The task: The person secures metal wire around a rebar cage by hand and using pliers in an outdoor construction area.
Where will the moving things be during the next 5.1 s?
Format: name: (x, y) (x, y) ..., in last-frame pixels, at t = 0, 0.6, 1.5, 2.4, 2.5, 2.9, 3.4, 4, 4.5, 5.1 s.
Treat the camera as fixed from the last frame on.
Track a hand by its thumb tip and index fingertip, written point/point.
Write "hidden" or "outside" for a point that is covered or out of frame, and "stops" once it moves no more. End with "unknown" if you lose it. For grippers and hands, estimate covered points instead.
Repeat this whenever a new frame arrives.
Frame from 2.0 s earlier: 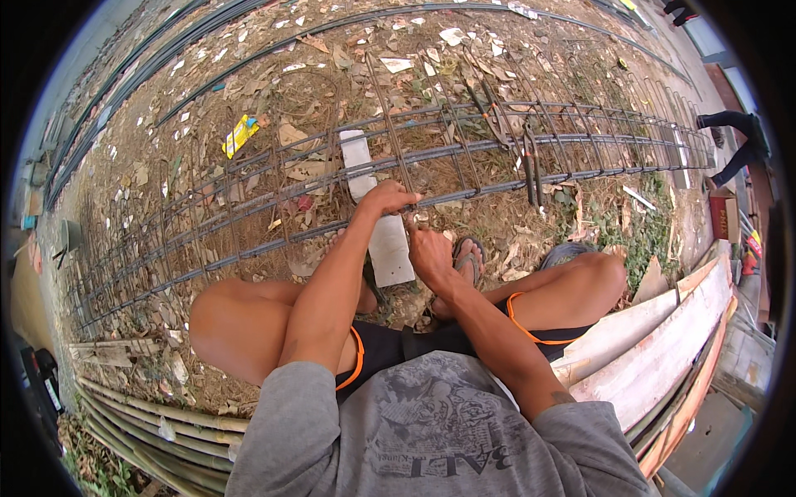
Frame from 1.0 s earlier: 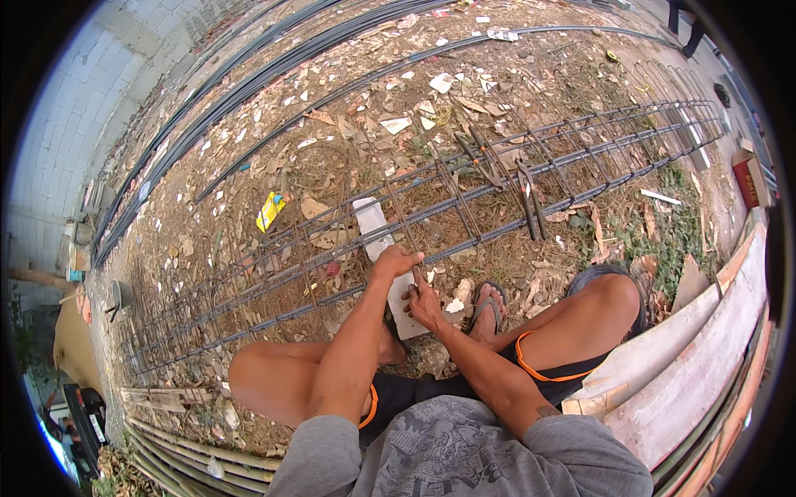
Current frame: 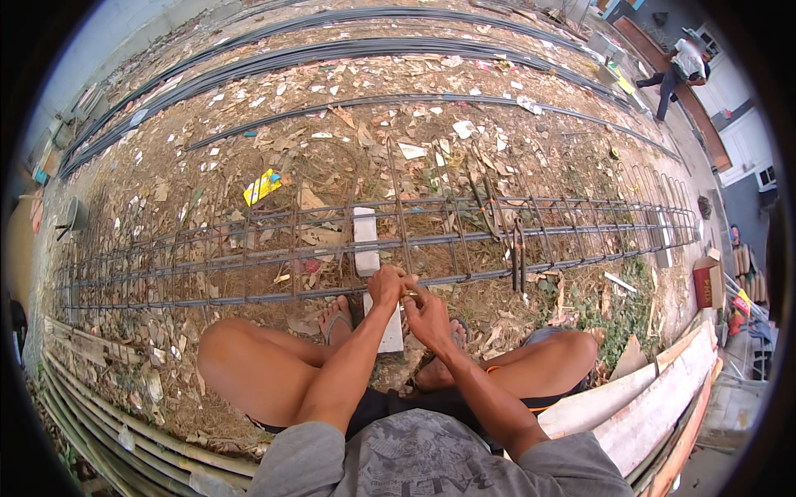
dark metal pincer pliers: (519, 257) (519, 257) (519, 257) (519, 257) (519, 257) (519, 257) (519, 257) (519, 257) (535, 249) (460, 282)
thin metal tie wire: (405, 285) (386, 270) (391, 277) (410, 280) (420, 275) (419, 279) (418, 279) (414, 280) (423, 279) (433, 276)
right hand: (410, 295)/(411, 283) (393, 268)/(389, 260) (393, 268)/(398, 265) (426, 283)/(420, 278) (429, 282)/(423, 277) (423, 280)/(421, 287) (423, 281)/(419, 286) (471, 264)/(480, 270) (532, 267)/(533, 268) (498, 288)/(473, 262)

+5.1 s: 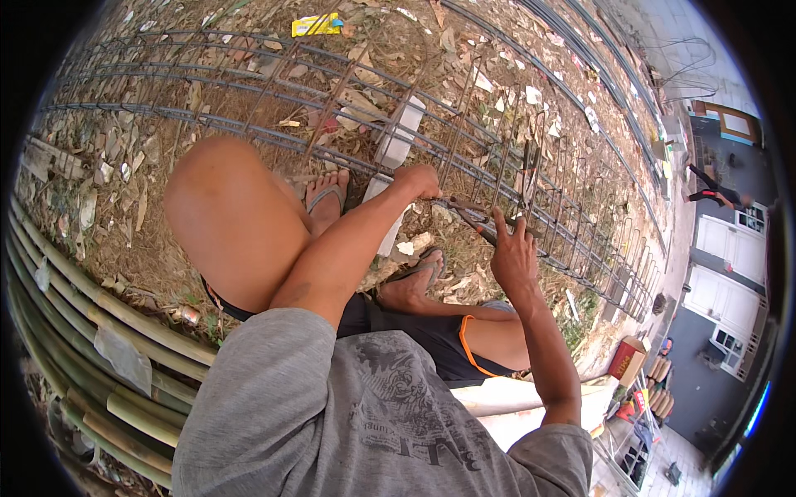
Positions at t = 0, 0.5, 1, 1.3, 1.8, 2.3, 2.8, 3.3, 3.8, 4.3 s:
dark metal pincer pliers: (481, 222) (473, 219) (469, 214) (459, 226) (476, 212) (474, 218) stops
right hand: (508, 248)/(500, 211) (501, 236)/(493, 204) (489, 229)/(495, 223) (469, 243)/(481, 242) (498, 235)/(497, 205) (488, 233)/(494, 237) (487, 248)/(491, 232) (486, 228)/(497, 246) (489, 249)/(493, 239) (484, 233)/(492, 250)

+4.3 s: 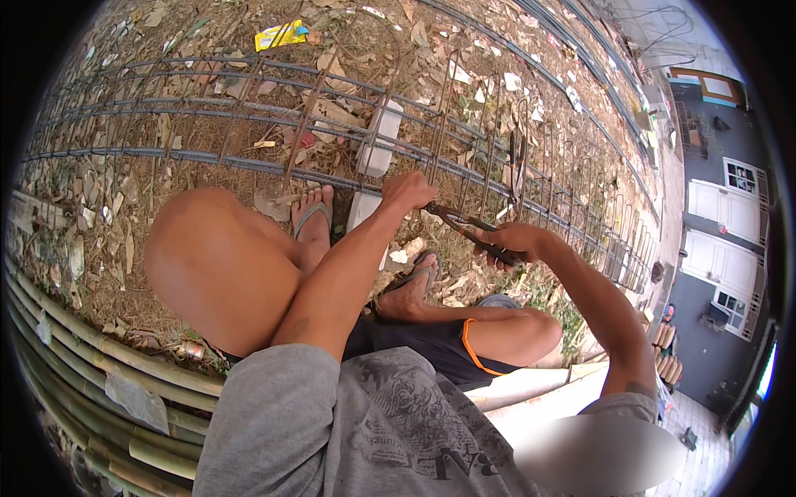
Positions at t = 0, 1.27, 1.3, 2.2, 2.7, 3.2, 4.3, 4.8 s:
dark metal pincer pliers: (465, 225) (456, 216) (455, 214) (416, 246) (456, 243) stops
thin metal tie wire: (429, 205) (420, 200) (418, 199) (416, 201) (444, 251) (448, 269) (459, 206) (443, 150)
left hand: (434, 189)/(416, 196) (428, 189)/(409, 196) (428, 189)/(410, 196) (421, 191)/(419, 204) (446, 258)/(442, 263) (444, 280)/(439, 287) (438, 198)/(428, 197) (420, 146)/(428, 159)
right hand: (477, 237)/(487, 252) (486, 238)/(488, 219) (485, 236)/(489, 220) (449, 281)/(439, 255) (462, 246)/(441, 244) (469, 252)/(455, 248) (487, 221)/(481, 213) (467, 154)/(464, 151)

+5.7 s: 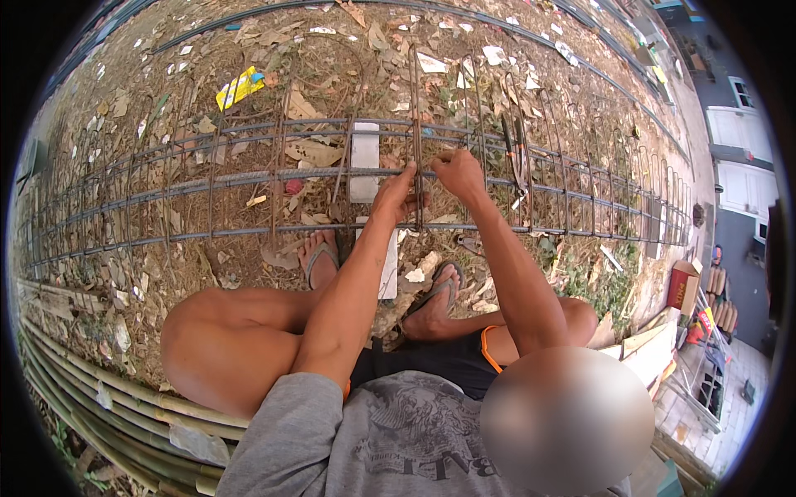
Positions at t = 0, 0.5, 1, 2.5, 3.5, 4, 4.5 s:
dark metal pincer pliers: (470, 245) hidden hidden (474, 246) (476, 193) (460, 177) (453, 176)
thin metal tie wire: (424, 168) (423, 171) (423, 176) (412, 179) (436, 176) stops
left hand: (413, 162)/(419, 174) (414, 165)/(415, 172) (418, 164)/(418, 174) (411, 173)/(415, 175) (428, 172)/(435, 176) (435, 175)/(440, 177) (436, 174)/(441, 177)
right hand: (433, 161)/(438, 160) (431, 166)/(435, 166) (422, 181)/(433, 174) (484, 263)/(488, 246) (506, 214)/(495, 202) (490, 188)/(478, 178) (486, 181)/(478, 180)

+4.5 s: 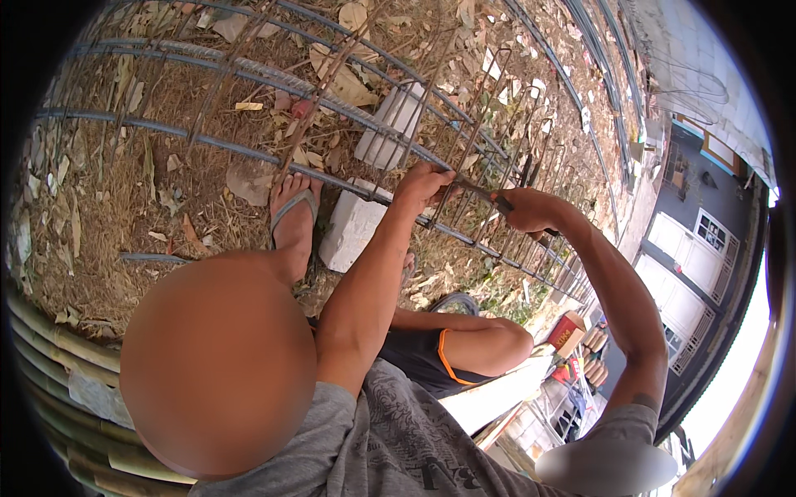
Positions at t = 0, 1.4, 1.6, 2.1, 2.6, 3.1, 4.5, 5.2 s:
left hand: (453, 172)/(455, 177) (454, 174)/(455, 178) (454, 172)/(455, 176) (452, 173)/(453, 177) (453, 173)/(455, 177) (452, 173)/(454, 177) (448, 174)/(451, 175) (433, 167)/(435, 169)
right hand: (508, 214)/(496, 203) (505, 214)/(499, 195) (505, 214)/(500, 189) (513, 208)/(525, 186) (506, 237)/(510, 210) (507, 224)/(522, 214) (519, 213)/(525, 188) (507, 225)/(508, 199)

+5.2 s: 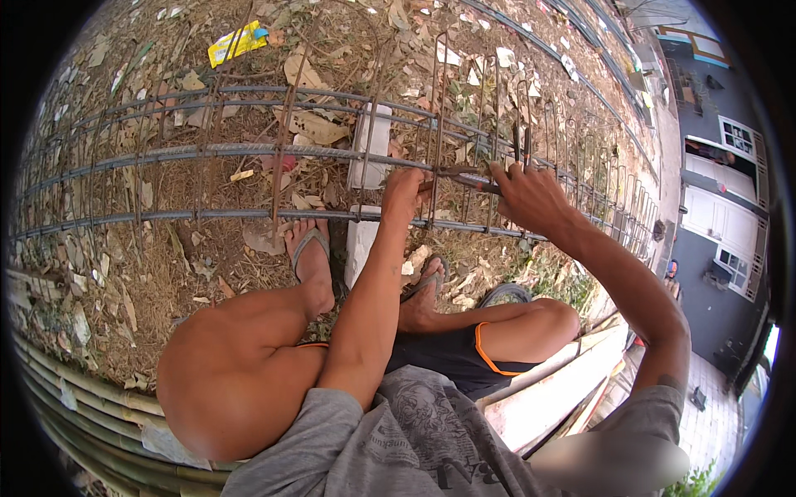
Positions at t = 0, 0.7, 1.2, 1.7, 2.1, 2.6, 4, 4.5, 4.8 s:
dark metal pincer pliers: (475, 181) (466, 238) (504, 243) (463, 206) (467, 205) (391, 204) (536, 214) stops
thin metal tie wire: (433, 174) (404, 165) (400, 146) (395, 162) (423, 172) (368, 165) (469, 248) (491, 224) (502, 166)
left hand: (422, 169)/(426, 171) (410, 151)/(409, 157) (396, 156)/(391, 149) (398, 158)/(398, 162) (415, 167)/(420, 168) (366, 153)/(373, 156) (464, 248)/(460, 250) (475, 217)/(464, 211) (449, 182)/(438, 172)
right hand: (509, 201)/(502, 174) (474, 256)/(462, 227) (493, 252)/(501, 230) (467, 226)/(461, 203) (473, 209)/(469, 207) (389, 217)/(386, 219) (480, 258)/(474, 249) (517, 233)/(514, 229) (523, 166)/(521, 165)

